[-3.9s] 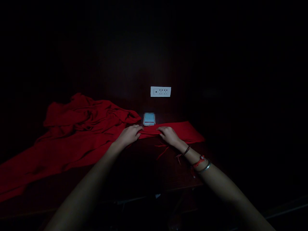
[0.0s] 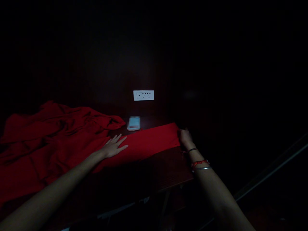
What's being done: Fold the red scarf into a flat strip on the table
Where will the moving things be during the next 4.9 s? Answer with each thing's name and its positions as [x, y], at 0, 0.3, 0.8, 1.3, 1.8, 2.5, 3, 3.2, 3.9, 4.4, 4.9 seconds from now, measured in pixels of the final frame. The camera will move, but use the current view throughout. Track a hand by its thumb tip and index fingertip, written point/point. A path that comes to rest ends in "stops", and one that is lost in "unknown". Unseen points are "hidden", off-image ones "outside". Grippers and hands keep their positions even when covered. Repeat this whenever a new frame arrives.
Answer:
red scarf: [103, 142] [104, 145] [103, 144] [102, 145] [101, 148] stops
left hand: [128, 146]/[126, 138] [138, 149]/[138, 139] [138, 149]/[141, 139] [137, 147]/[143, 143] [139, 154]/[144, 151] [134, 150]/[133, 140] [121, 158]/[132, 151] [122, 154]/[131, 150] [128, 152]/[129, 153] [121, 157]/[129, 159] [135, 151]/[133, 150]
right hand: [182, 133]/[179, 132] [180, 132]/[179, 132] [174, 134]/[172, 131] [171, 145]/[168, 144] [168, 144]/[166, 145] [152, 137]/[153, 131] [145, 155]/[141, 149] [145, 153]/[139, 148] [141, 149]/[140, 149] [143, 154]/[142, 157] [144, 151]/[142, 138]

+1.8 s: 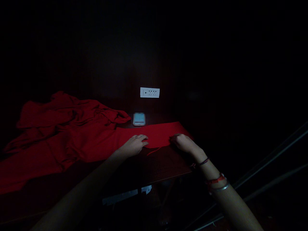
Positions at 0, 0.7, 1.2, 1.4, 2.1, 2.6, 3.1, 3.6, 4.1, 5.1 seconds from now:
left hand: [144, 147]/[149, 145] [140, 144]/[138, 134] [129, 149]/[138, 144] [129, 146]/[137, 143] [134, 145]/[135, 145] [129, 149]/[135, 150] [141, 144]/[139, 143] [141, 150]/[138, 135] [141, 151]/[136, 134] [139, 146]/[134, 134]
right hand: [172, 140]/[169, 141] [156, 133]/[156, 127] [151, 148]/[147, 142] [150, 147]/[145, 142] [147, 142]/[146, 143] [149, 147]/[147, 150] [149, 144]/[147, 133] [149, 138]/[148, 127] [143, 137]/[145, 127] [156, 136]/[154, 131]

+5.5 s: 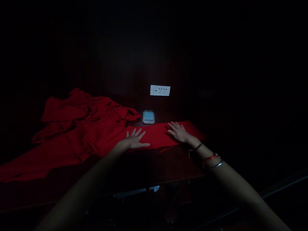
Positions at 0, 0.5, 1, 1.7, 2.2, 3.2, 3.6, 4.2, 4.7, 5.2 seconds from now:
left hand: [150, 145]/[145, 132] [143, 147]/[143, 133] [142, 146]/[145, 143] [146, 144]/[145, 144] [151, 144]/[148, 143] [150, 144]/[149, 145] [150, 147]/[147, 147] [149, 146]/[148, 147] [140, 147]/[141, 146] [139, 146]/[139, 146]
right hand: [168, 131]/[168, 124] [155, 143]/[151, 136] [158, 143]/[154, 142] [155, 141]/[156, 142] [156, 141]/[155, 141] [165, 139]/[163, 141] [171, 143]/[168, 143] [160, 144]/[159, 147] [154, 144]/[154, 145] [151, 144]/[151, 144]

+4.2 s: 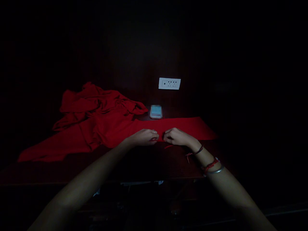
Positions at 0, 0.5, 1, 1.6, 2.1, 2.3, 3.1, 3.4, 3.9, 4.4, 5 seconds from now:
left hand: [155, 141]/[154, 142] [145, 141]/[147, 141] [145, 140]/[145, 140] [139, 140]/[137, 141] [139, 140]/[137, 140] [139, 140]/[136, 141] [134, 137]/[134, 128] [125, 141]/[124, 130] [146, 132]/[144, 124] [138, 135]/[139, 128] [131, 141]/[139, 139]
right hand: [166, 140]/[165, 143] [160, 140]/[159, 141] [156, 139]/[157, 139] [148, 142]/[148, 138] [146, 141]/[145, 138] [145, 140]/[145, 140] [147, 146]/[143, 138] [147, 145]/[144, 135] [154, 135]/[154, 126] [155, 135]/[156, 126] [151, 147]/[147, 140]

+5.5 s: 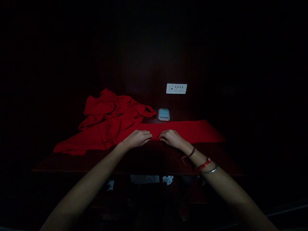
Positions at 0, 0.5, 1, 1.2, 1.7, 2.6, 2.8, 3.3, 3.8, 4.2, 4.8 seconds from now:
left hand: [149, 139]/[149, 140] [148, 146]/[150, 147] [157, 124]/[157, 122] [156, 124]/[158, 123] [159, 126]/[161, 124] [159, 125]/[160, 125] [158, 126]/[159, 124] [159, 127]/[160, 123] [161, 124]/[161, 122] [151, 137]/[152, 129] [159, 134]/[158, 126]
right hand: [161, 139]/[159, 139] [164, 147]/[162, 145] [162, 144]/[161, 133] [163, 145]/[162, 132] [163, 148]/[160, 135] [166, 142]/[163, 143] [167, 141]/[160, 141] [166, 139]/[166, 142] [167, 143]/[164, 144] [166, 142]/[166, 133] [165, 134]/[166, 124]

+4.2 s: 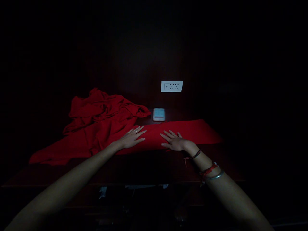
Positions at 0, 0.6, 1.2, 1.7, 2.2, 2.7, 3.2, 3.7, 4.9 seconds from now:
left hand: [144, 140]/[146, 131] [153, 136]/[153, 128] [149, 139]/[149, 128] [143, 148]/[147, 133] [122, 153]/[129, 148] [123, 146]/[129, 145] [124, 146]/[126, 147] [120, 148]/[122, 152] [130, 148]/[132, 148]
right hand: [161, 145]/[161, 135] [160, 136]/[161, 125] [160, 140]/[163, 129] [155, 149]/[153, 135] [147, 152]/[146, 149] [141, 152]/[140, 146] [146, 145]/[145, 147] [146, 147]/[143, 149] [142, 148]/[142, 148]

